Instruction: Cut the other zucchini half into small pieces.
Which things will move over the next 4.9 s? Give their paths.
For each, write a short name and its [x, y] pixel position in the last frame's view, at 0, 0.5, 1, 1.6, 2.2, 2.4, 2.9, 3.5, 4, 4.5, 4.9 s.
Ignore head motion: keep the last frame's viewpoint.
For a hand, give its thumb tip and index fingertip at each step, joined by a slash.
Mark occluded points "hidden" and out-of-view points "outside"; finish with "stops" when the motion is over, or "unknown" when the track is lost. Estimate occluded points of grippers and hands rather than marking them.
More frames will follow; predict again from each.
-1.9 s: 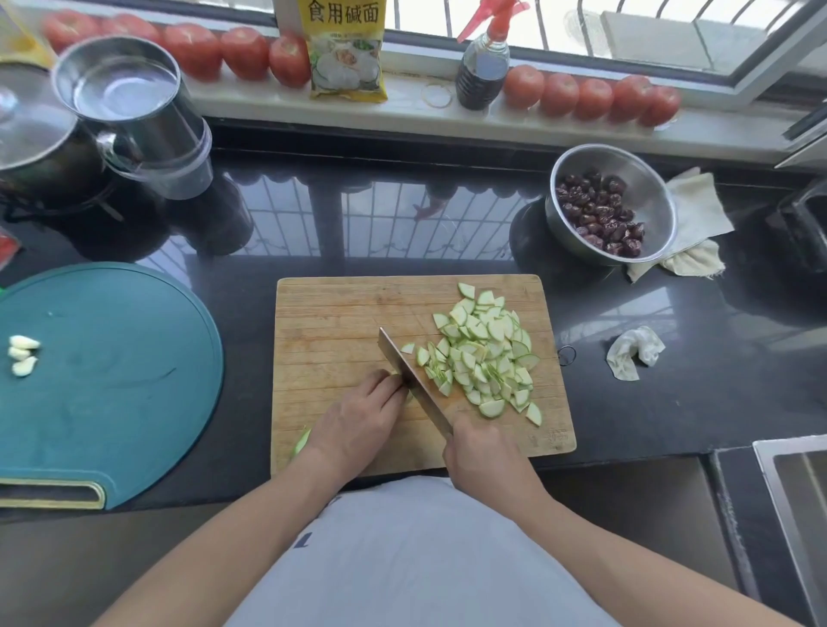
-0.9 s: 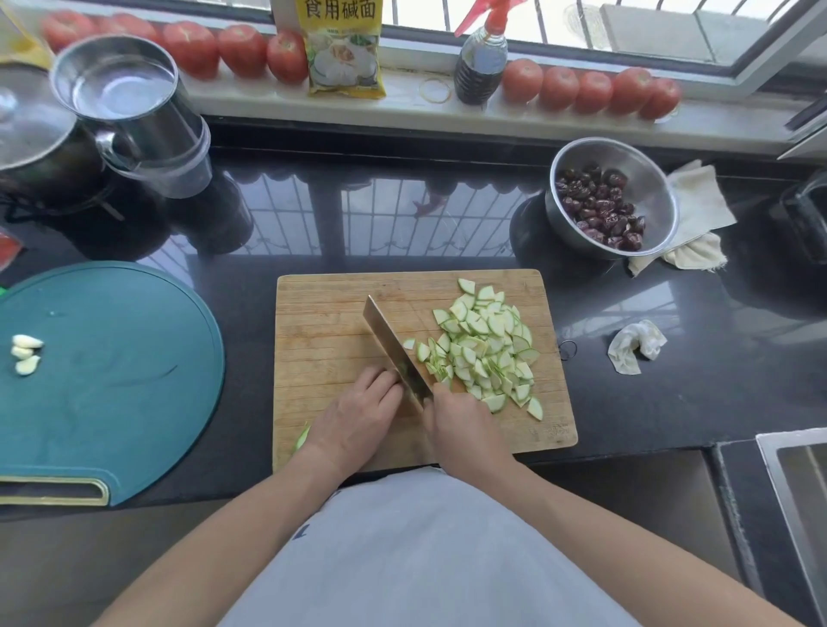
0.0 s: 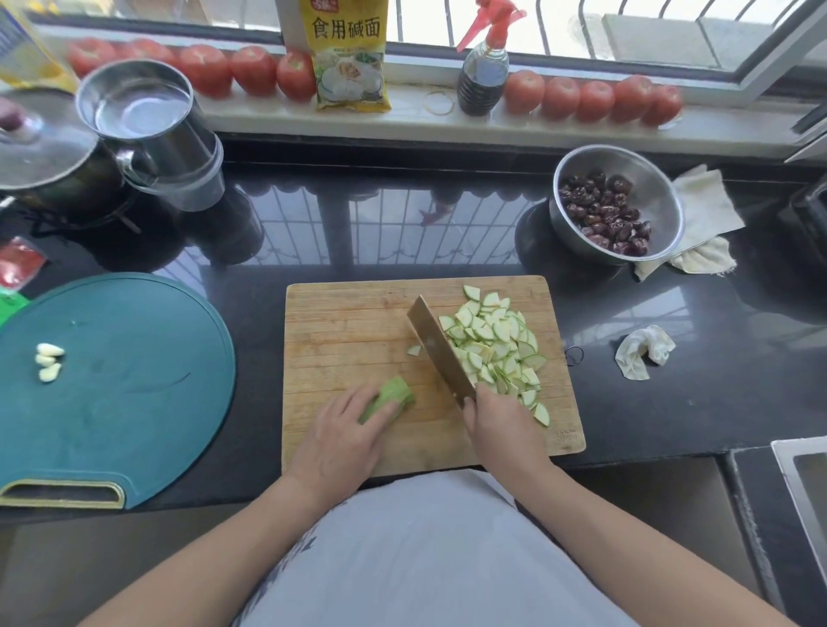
steel cleaver: [441, 350] [427, 367] [431, 375] [430, 375] [420, 354] [428, 374] [416, 352] [405, 344] [428, 381] [421, 368] [409, 364]
green zucchini half: [385, 401] [383, 404] [379, 385] [402, 364] hidden hidden hidden hidden hidden hidden hidden
left hand: [378, 430]/[394, 401] [369, 433]/[385, 410] [362, 408]/[381, 386] [385, 390]/[408, 372] [397, 387]/[408, 374] [394, 390]/[407, 373] [395, 388]/[406, 374] [395, 388]/[404, 377] [396, 389]/[403, 376] [392, 386]/[398, 378] [397, 383]/[399, 382]
right hand: [469, 398]/[479, 411] [463, 420]/[477, 437] [465, 429]/[469, 436] [466, 424]/[472, 435] [451, 408]/[461, 423] [462, 424]/[466, 429] [451, 405]/[457, 418] [441, 397]/[444, 409] [465, 431]/[471, 440] [453, 423]/[461, 431] [450, 418]/[451, 426]

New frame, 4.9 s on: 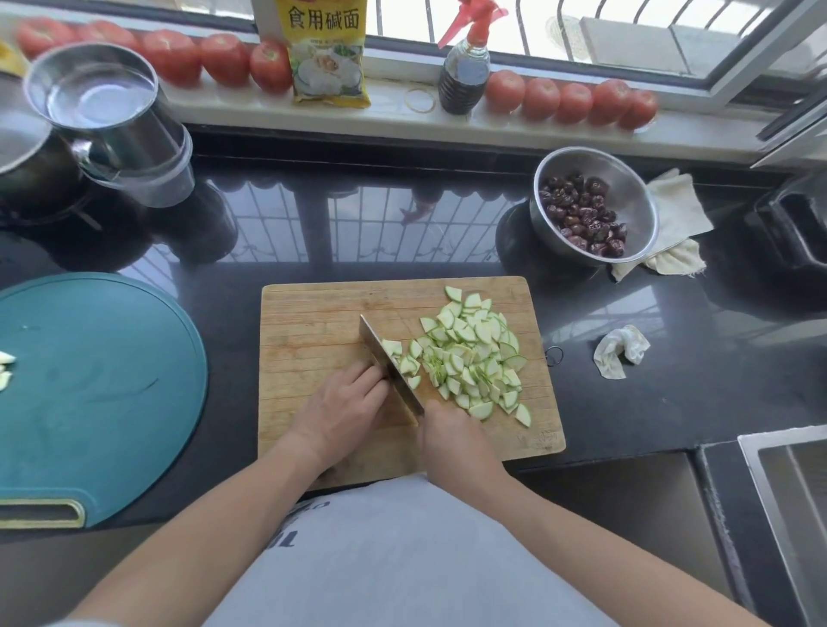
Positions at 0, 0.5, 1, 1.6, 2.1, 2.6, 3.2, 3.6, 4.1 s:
steel cleaver: [392, 367] [408, 387] [400, 373] [382, 360] [401, 387] [406, 350] [401, 388] [379, 354] [404, 395]
left hand: [379, 387]/[381, 386] [380, 387]/[380, 386] [369, 393]/[377, 384] stops
right hand: [433, 422]/[434, 430] [446, 440]/[454, 447] [434, 426]/[441, 437] [419, 409]/[423, 422] [443, 439]/[447, 450] [431, 400]/[438, 415] [440, 442]/[446, 452] [412, 407]/[417, 418] [439, 449]/[450, 458]

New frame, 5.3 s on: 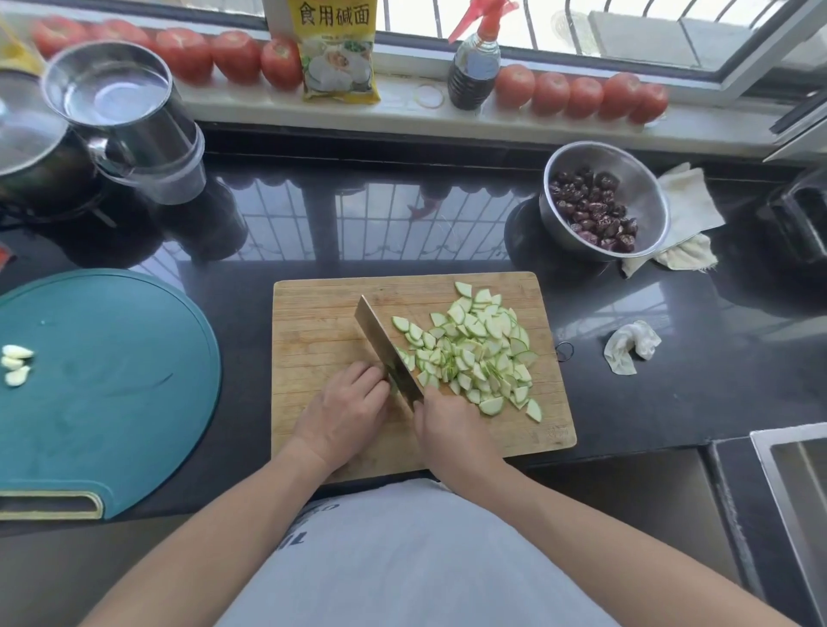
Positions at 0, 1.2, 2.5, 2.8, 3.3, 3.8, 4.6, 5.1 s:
steel cleaver: [389, 349] [404, 373] [400, 383] [380, 350] [398, 382] [381, 346] [376, 364] [398, 357]
right hand: [422, 407]/[428, 416] [439, 431]/[449, 443] [442, 442]/[445, 451] [414, 401]/[419, 414] [433, 435]/[444, 448] [411, 398]/[421, 412] [418, 420]/[423, 426] [429, 408]/[441, 425]

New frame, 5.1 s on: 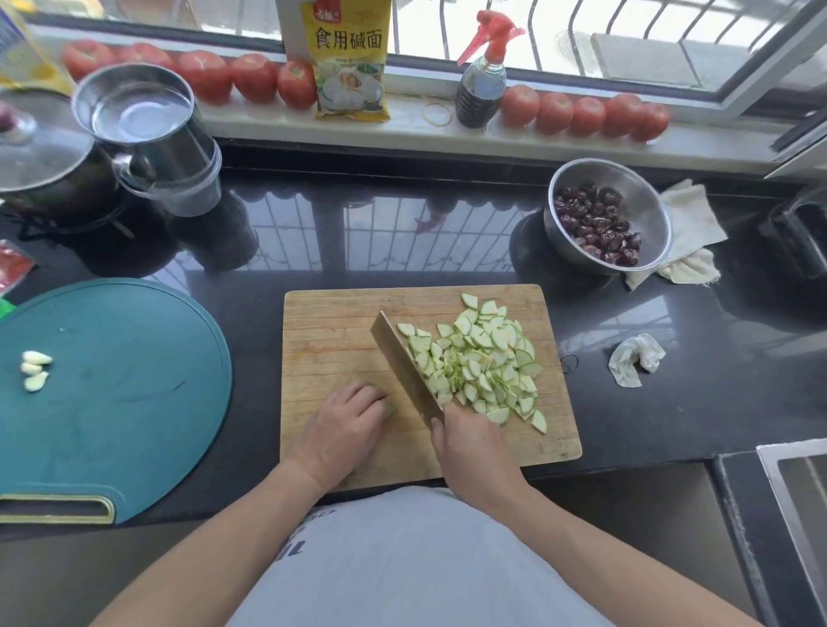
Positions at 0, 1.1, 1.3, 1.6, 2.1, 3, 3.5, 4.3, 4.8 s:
steel cleaver: [406, 367] [394, 377] [395, 388] [396, 387] [379, 362] [388, 387] [372, 356] [370, 363] [385, 386]
left hand: [380, 411]/[385, 401] [371, 413]/[381, 403] [370, 413]/[380, 401] [370, 413]/[381, 400] [368, 421]/[386, 406] [359, 426]/[383, 398] [355, 440]/[381, 407] [355, 435]/[381, 408] [349, 441]/[377, 410]
right hand: [436, 418]/[448, 434] [430, 430]/[440, 445] [433, 442]/[442, 455] [435, 446]/[443, 459] [412, 407]/[421, 422] [429, 442]/[432, 455] [404, 406]/[414, 421] [402, 412]/[411, 426] [415, 437]/[425, 450]

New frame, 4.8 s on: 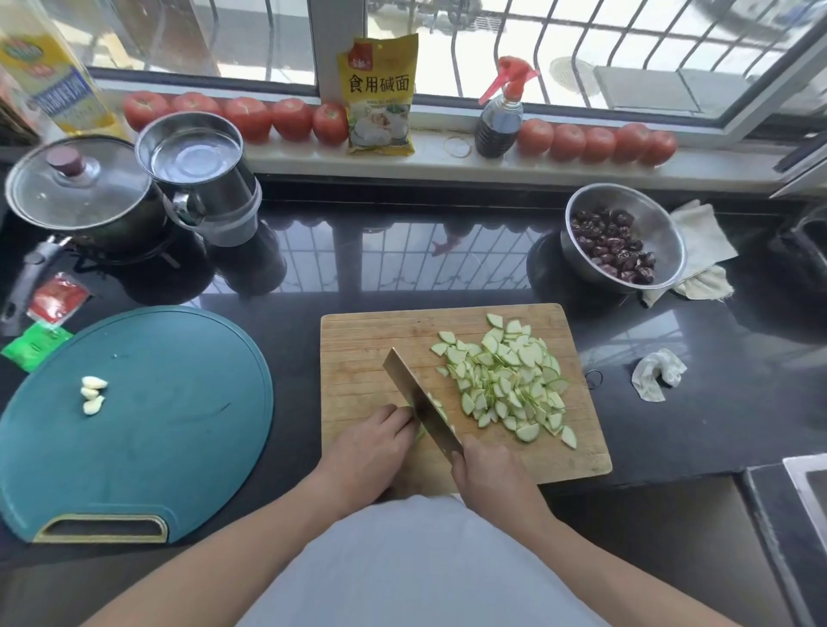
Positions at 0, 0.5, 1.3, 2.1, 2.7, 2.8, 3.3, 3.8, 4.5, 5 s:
steel cleaver: [423, 403] [416, 381] [410, 379] [405, 391] [418, 401] [416, 405] [409, 383] [415, 410] [417, 412] [401, 386]
left hand: [388, 458]/[414, 428] [384, 476]/[409, 441] [384, 473]/[411, 435] [385, 466]/[411, 431] [396, 464]/[414, 420] [396, 463]/[414, 419] [396, 467]/[415, 425] [386, 461]/[412, 421] [376, 474]/[397, 437] [388, 482]/[401, 444]
right hand: [454, 453]/[464, 465] [445, 430]/[454, 444] [439, 430]/[448, 445] [437, 435]/[446, 448] [450, 450]/[459, 459] [451, 452]/[459, 462] [441, 436]/[448, 450] [457, 459]/[462, 471] [455, 460]/[463, 473] [437, 437]/[444, 448]

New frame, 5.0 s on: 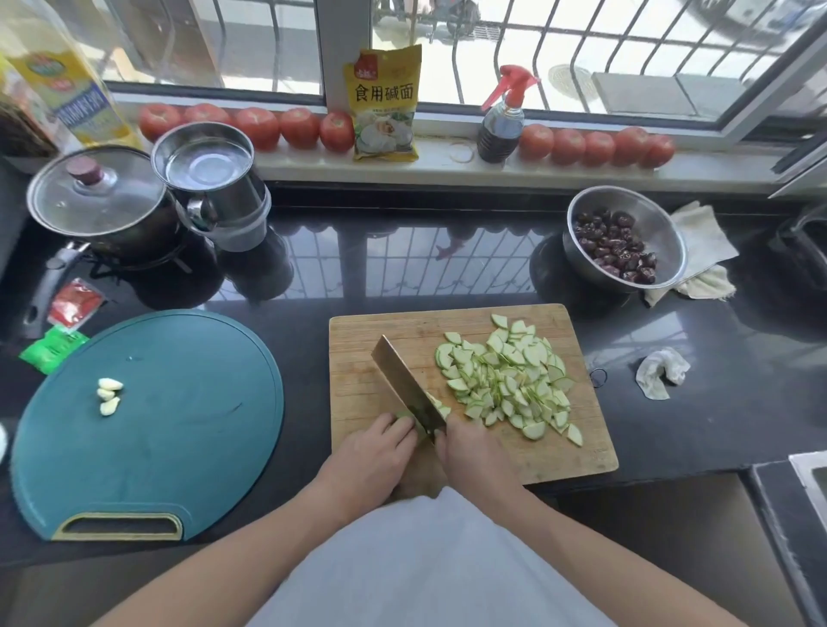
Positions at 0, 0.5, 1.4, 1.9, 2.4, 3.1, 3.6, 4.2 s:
steel cleaver: [408, 385] [419, 405] [415, 406] [423, 375] [414, 404] [417, 406] [421, 418] [443, 382]
left hand: [398, 480]/[410, 443] [390, 485]/[408, 444] [391, 485]/[411, 432] [391, 487]/[411, 431] [384, 483]/[408, 434] [389, 491]/[409, 432] [386, 477]/[413, 426] [382, 481]/[407, 438]
right hand: [445, 435]/[452, 446] [457, 451]/[465, 459] [456, 453]/[462, 464] [453, 422]/[461, 437] [448, 453]/[460, 460] [449, 455]/[462, 464] [465, 467]/[467, 476] [471, 428]/[484, 444]

